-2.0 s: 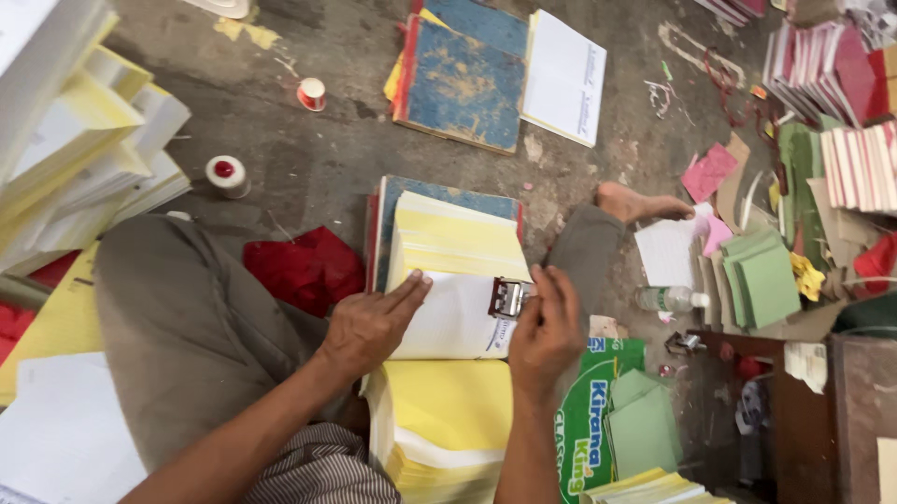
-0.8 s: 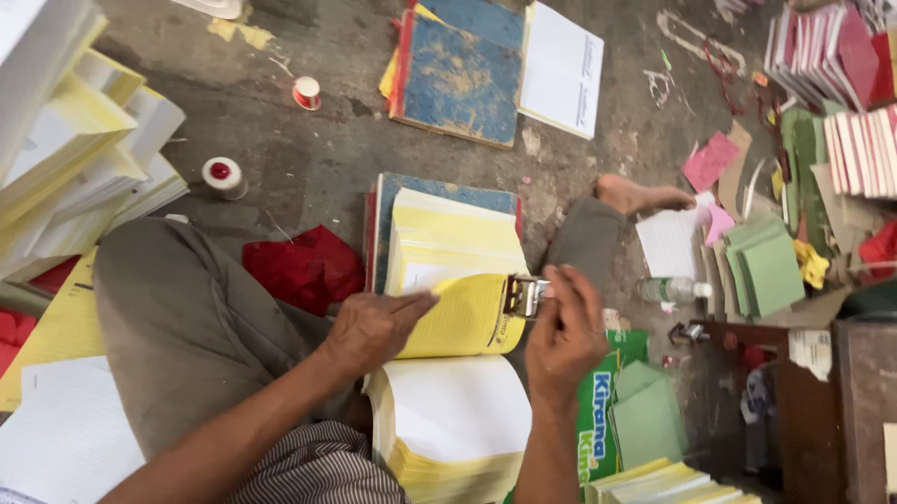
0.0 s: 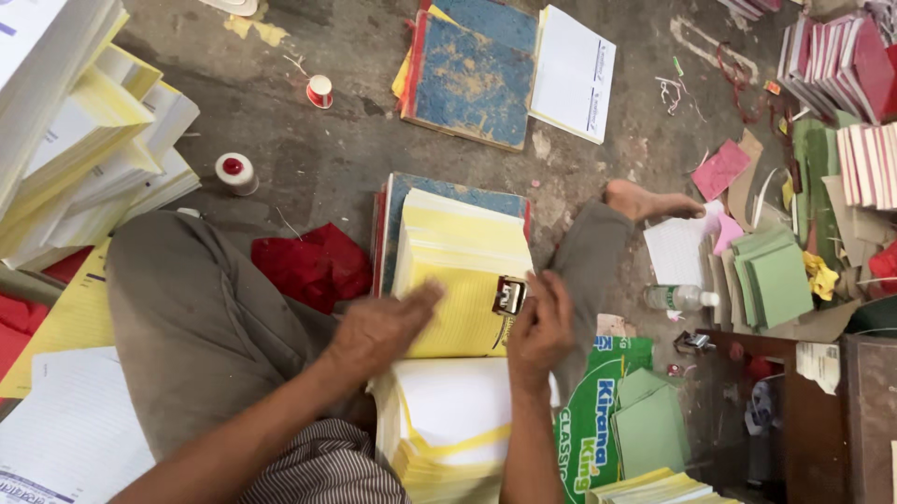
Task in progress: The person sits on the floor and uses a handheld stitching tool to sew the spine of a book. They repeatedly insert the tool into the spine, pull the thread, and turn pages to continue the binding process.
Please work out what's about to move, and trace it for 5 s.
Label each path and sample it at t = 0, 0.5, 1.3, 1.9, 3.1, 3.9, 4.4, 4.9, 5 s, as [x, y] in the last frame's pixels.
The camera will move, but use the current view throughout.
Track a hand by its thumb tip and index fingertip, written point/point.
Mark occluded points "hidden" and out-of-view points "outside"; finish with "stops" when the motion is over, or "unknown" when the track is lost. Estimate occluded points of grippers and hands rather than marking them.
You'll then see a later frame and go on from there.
metal numbering stamp tool: [513, 297] [504, 301] [524, 296] [512, 306] [523, 286] [522, 296] [528, 298] [533, 298] [526, 286]
left hand: [416, 316]/[432, 291] [417, 309]/[425, 282] [426, 385]/[456, 355] [427, 327]/[436, 294] [434, 378]/[444, 374] [399, 303]/[426, 281] [409, 308]/[434, 288] [412, 315]/[429, 295] [437, 370]/[460, 344]
right hand: [542, 284]/[539, 263] [533, 294]/[528, 272] [559, 304]/[556, 285] [540, 298]/[535, 275] [559, 296]/[555, 278] [548, 297]/[543, 275] [554, 302]/[548, 282] [566, 307]/[559, 285] [561, 297]/[554, 277]

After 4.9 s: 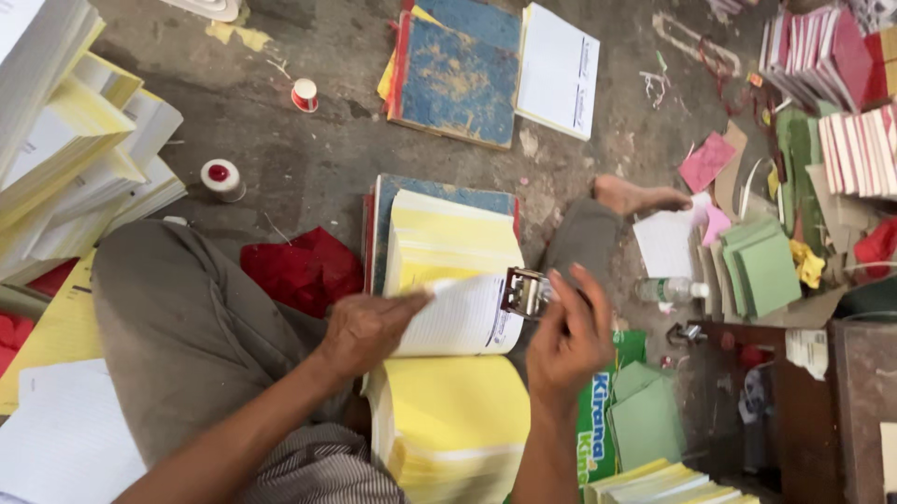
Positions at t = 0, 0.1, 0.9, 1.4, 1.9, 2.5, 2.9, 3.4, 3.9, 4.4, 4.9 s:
metal numbering stamp tool: [528, 293] [521, 281] [535, 296] [536, 298] [524, 291] [520, 298] [521, 287] [517, 283] [513, 283] [535, 297] [536, 295]
left hand: [409, 313]/[425, 292] [434, 367]/[457, 340] [398, 317]/[418, 302] [393, 315]/[418, 303] [419, 331]/[429, 302] [430, 354]/[446, 319] [432, 382]/[461, 349] [426, 390]/[456, 360] [406, 337]/[426, 322] [398, 317]/[414, 304] [397, 314]/[414, 304]
right hand: [561, 302]/[554, 280] [556, 292]/[548, 271] [574, 289]/[572, 271] [569, 287]/[566, 271] [555, 281]/[553, 262] [543, 289]/[539, 268] [557, 293]/[552, 273] [551, 288]/[547, 266] [553, 283]/[549, 261] [572, 289]/[573, 271] [569, 283]/[569, 266]

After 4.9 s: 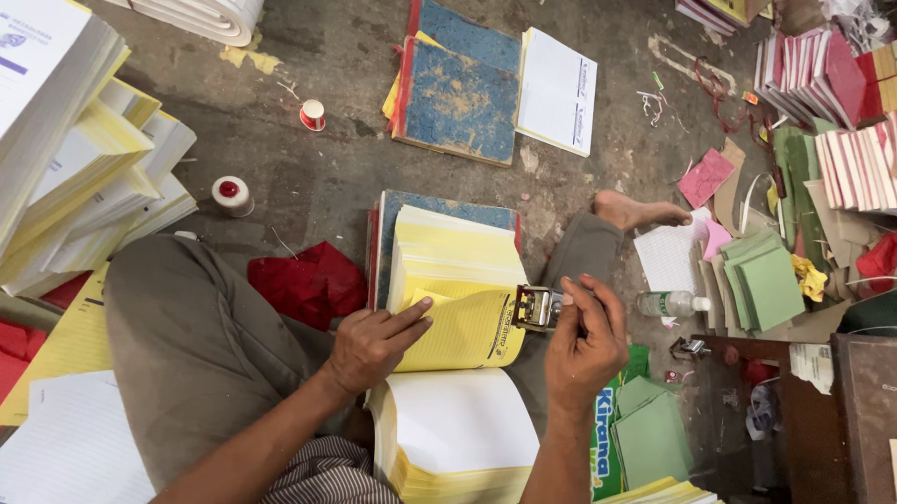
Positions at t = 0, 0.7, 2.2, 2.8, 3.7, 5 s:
metal numbering stamp tool: [540, 308] [538, 305] [516, 311] [541, 310] [527, 305] [507, 311]
left hand: [405, 328]/[421, 319] [413, 329]/[422, 320] [415, 320]/[424, 297] [398, 325]/[422, 300] [399, 327]/[428, 302] [407, 320]/[437, 294]
right hand: [571, 296]/[571, 280] [568, 293]/[568, 280] [535, 299]/[533, 278] [573, 300]/[573, 280] [549, 301]/[546, 279] [535, 301]/[529, 276]

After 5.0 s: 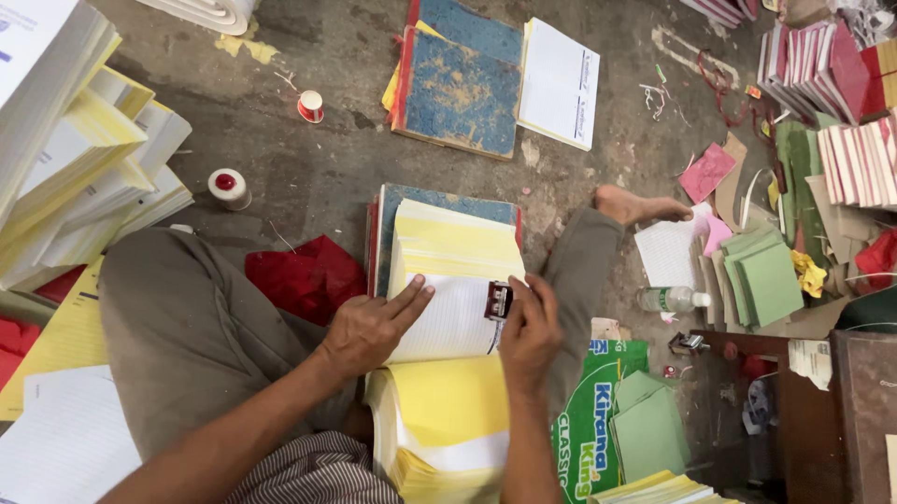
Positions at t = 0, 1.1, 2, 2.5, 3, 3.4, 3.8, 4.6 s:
metal numbering stamp tool: [500, 301] [503, 302] [502, 300] [498, 298] [500, 302] [527, 298] [507, 304] [510, 301]
left hand: [398, 311]/[429, 284] [415, 314]/[427, 288] [408, 332]/[429, 302] [409, 334]/[430, 304] [409, 318]/[430, 285] [413, 362]/[445, 349] [399, 314]/[425, 290] [433, 384]/[455, 353]
right hand: [528, 291]/[523, 266] [530, 293]/[524, 269] [525, 288]/[521, 265] [522, 286]/[518, 264] [528, 293]/[521, 270] [560, 291]/[556, 273] [530, 291]/[525, 269] [534, 291]/[529, 269]

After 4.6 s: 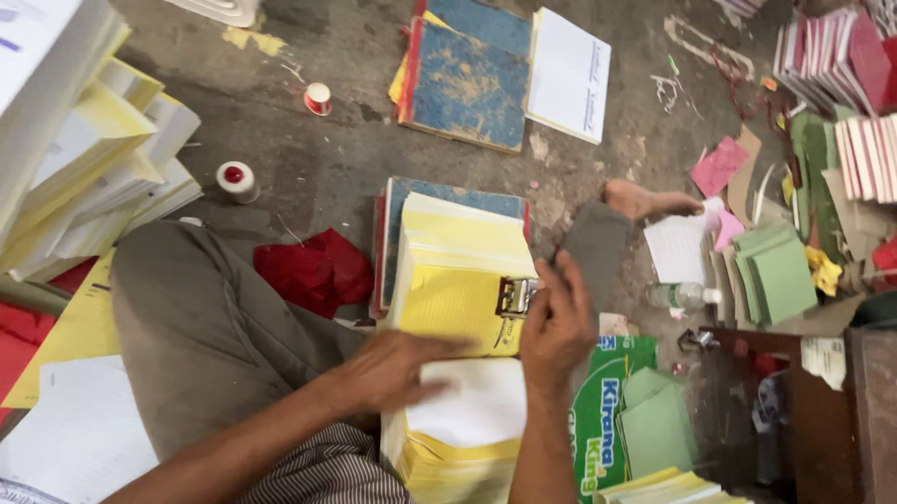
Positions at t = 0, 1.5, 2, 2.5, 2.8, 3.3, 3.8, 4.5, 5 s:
metal numbering stamp tool: [519, 297] [540, 302] [536, 288] [542, 281] [540, 287] [537, 284] [542, 291] [529, 280] [514, 287]
left hand: [440, 379]/[463, 348] [393, 318]/[424, 296] [431, 405]/[436, 396] [394, 305]/[415, 286] [427, 408]/[465, 371] [382, 302]/[420, 277] [422, 431]/[459, 395] [405, 315]/[428, 297] [402, 301]/[424, 272]
right hand: [543, 287]/[537, 265] [578, 297]/[576, 276] [571, 275]/[569, 257] [574, 282]/[572, 264] [573, 270]/[572, 251] [572, 283]/[569, 264] [575, 279]/[574, 261] [568, 282]/[567, 264] [537, 277]/[534, 253]

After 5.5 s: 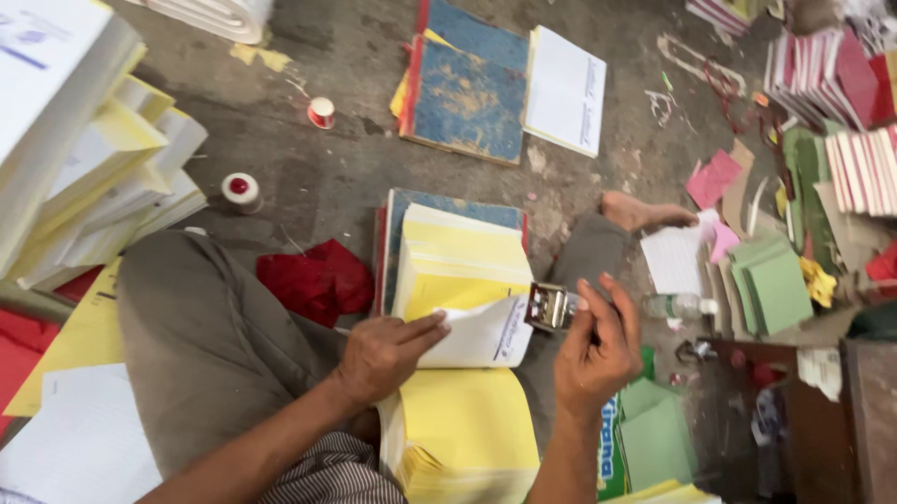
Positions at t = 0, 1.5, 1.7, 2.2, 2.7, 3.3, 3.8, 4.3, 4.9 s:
metal numbering stamp tool: [552, 308] [520, 304] [538, 290] [530, 299] [521, 289] [537, 304] [522, 305] [532, 297] [531, 316]
left hand: [417, 337]/[440, 326] [406, 314]/[434, 291] [400, 314]/[425, 291] [440, 372]/[456, 330] [442, 387]/[465, 341] [409, 319]/[437, 301] [413, 316]/[441, 289] [400, 380]/[406, 367] [418, 269]/[403, 231]
right hand: [588, 298]/[587, 281] [542, 294]/[537, 273] [575, 295]/[574, 278] [559, 288]/[560, 270] [555, 291]/[551, 269] [566, 288]/[566, 270] [546, 293]/[541, 274] [540, 289]/[544, 278] [450, 308]/[465, 273]

